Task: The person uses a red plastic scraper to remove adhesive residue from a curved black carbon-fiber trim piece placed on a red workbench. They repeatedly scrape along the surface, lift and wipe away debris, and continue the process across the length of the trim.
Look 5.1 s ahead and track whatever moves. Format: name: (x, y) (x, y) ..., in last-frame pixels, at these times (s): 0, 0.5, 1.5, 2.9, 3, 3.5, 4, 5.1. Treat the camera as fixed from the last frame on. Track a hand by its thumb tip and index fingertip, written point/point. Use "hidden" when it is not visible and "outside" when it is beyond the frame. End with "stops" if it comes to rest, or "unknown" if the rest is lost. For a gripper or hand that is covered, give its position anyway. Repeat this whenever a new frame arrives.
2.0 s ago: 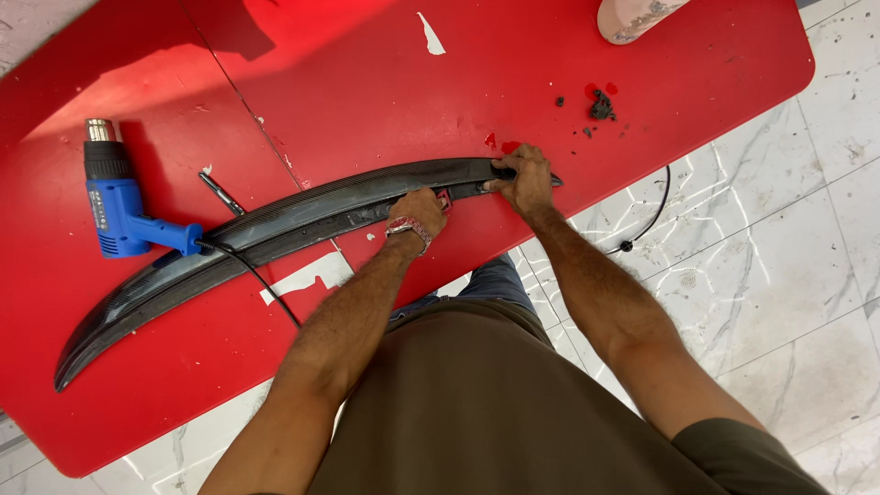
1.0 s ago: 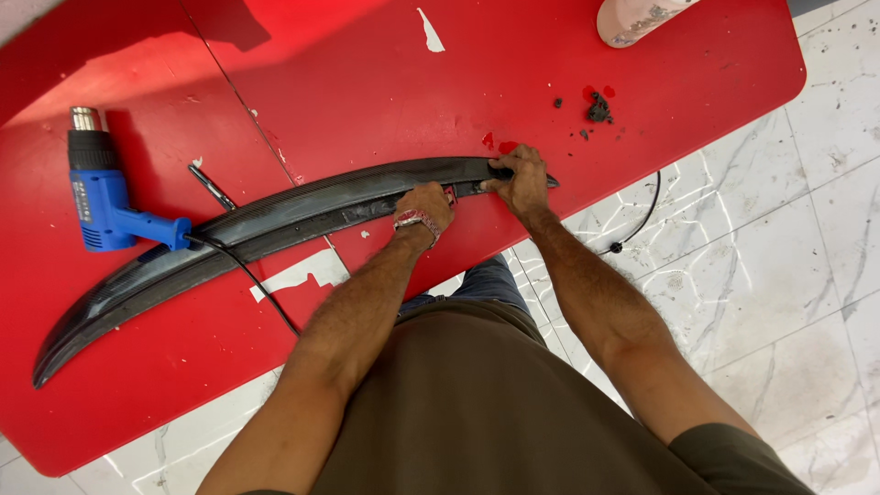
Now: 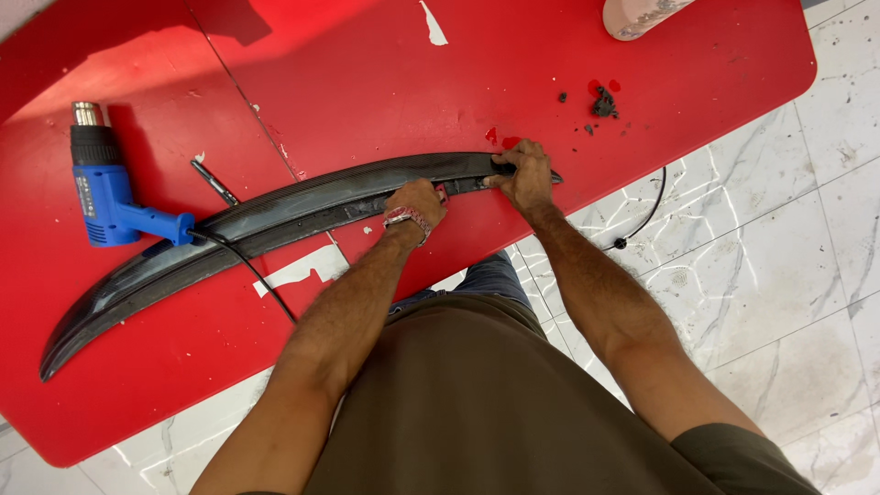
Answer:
red plastic scraper: (440, 193) (445, 191) (461, 187) (370, 256) (369, 256) (360, 266) (353, 263) (352, 264)
left hand: (446, 200)/(433, 207) (448, 195)/(436, 204) (459, 192)/(451, 199) (362, 261)/(370, 267) (360, 263)/(369, 269) (352, 273)/(360, 280) stops
right hand: (488, 179)/(493, 160) (491, 178)/(494, 158) (487, 172)/(494, 155) (470, 189)/(479, 185) (465, 188)/(478, 183) (471, 180)/(476, 179) (475, 207)/(478, 203) (460, 224)/(462, 217)

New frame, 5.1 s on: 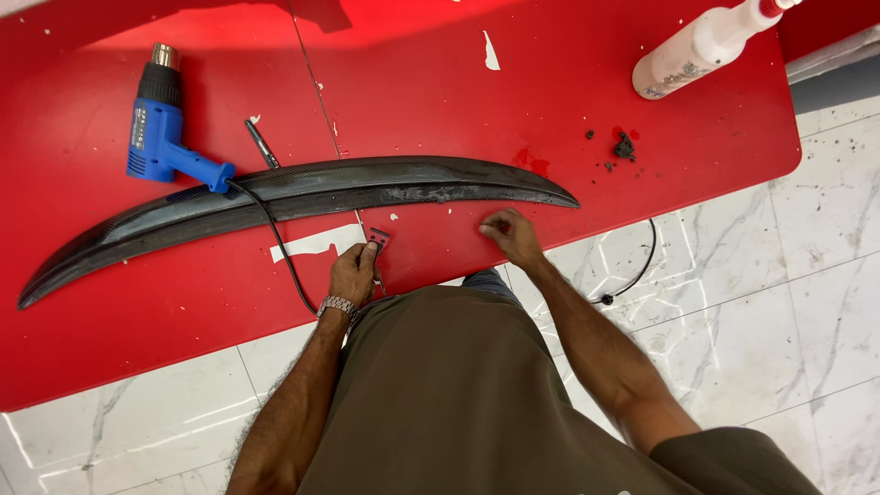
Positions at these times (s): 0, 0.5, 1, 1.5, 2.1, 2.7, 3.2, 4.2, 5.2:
red plastic scraper: (377, 241) (379, 244) (381, 254) (387, 249) (381, 248) (380, 254) (378, 253) (376, 203) (378, 198)
left hand: (372, 244)/(381, 255) (375, 250)/(385, 259) (375, 259)/(387, 269) (381, 255)/(393, 265) (377, 255)/(389, 263) (376, 260)/(387, 269) (374, 260)/(386, 267) (375, 209)/(364, 215) (375, 208)/(365, 208)
right hand: (480, 227)/(483, 222) (577, 190)/(598, 191) (610, 160)/(611, 145) (620, 149)/(614, 136) (634, 144)/(624, 142) (645, 128)/(627, 151) (641, 131)/(633, 136) (485, 180)/(479, 160) (483, 184)/(477, 162)

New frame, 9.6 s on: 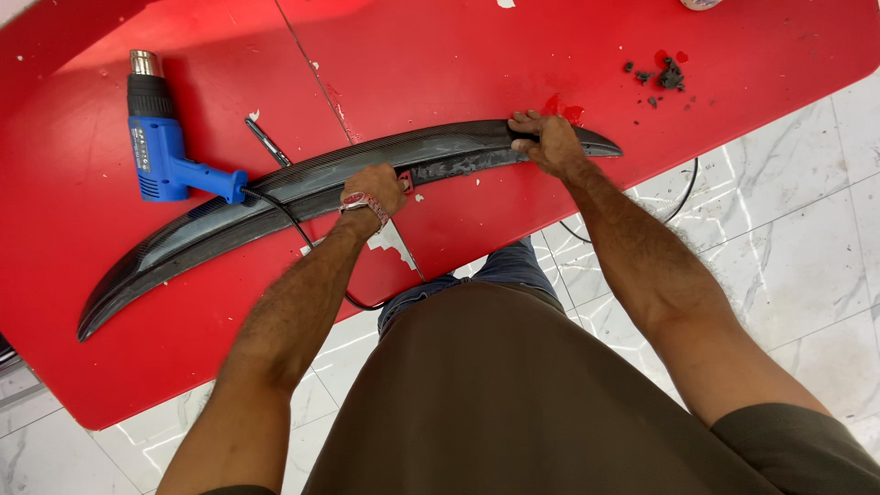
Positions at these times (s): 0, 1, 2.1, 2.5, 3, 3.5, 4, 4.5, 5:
red plastic scraper: (404, 182) (413, 178) (415, 178) stops
left hand: (403, 190)/(391, 196) (415, 186)/(401, 189) (421, 185)/(403, 192) (419, 185)/(403, 194) (425, 179)/(410, 186) stops

